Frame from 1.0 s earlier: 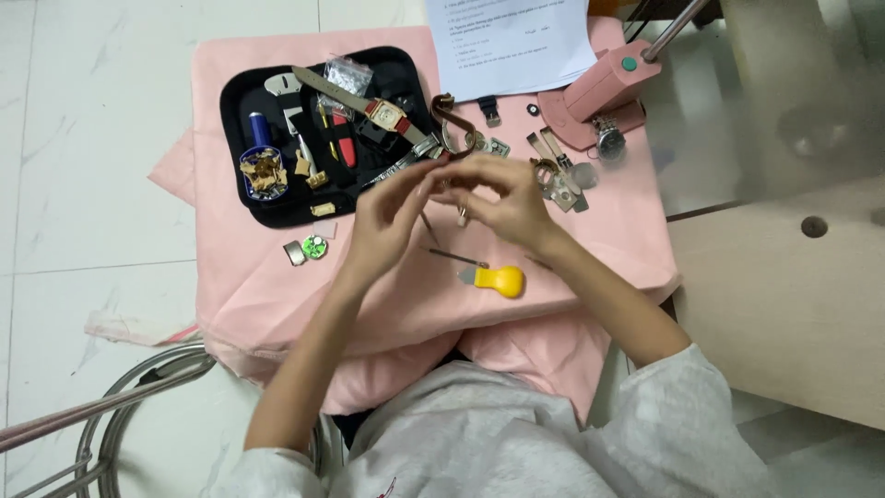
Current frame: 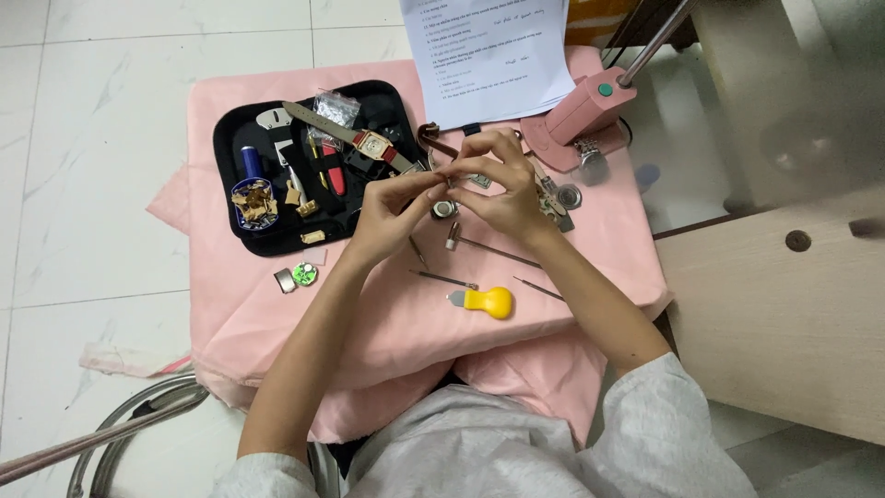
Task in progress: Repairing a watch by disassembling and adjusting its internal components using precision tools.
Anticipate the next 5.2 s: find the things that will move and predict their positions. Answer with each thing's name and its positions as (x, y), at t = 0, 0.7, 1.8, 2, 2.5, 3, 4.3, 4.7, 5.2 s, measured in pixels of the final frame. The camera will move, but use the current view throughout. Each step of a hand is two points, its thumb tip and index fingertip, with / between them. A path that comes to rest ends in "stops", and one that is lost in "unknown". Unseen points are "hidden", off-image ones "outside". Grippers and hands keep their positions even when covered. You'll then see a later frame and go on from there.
right hand: (442, 187)/(444, 170) (450, 179)/(446, 175) (451, 181)/(448, 181) (449, 181)/(447, 183) (451, 189)/(445, 187) (446, 192)/(439, 188) (443, 189)/(432, 172) (442, 187)/(433, 179) (443, 189)/(437, 180)

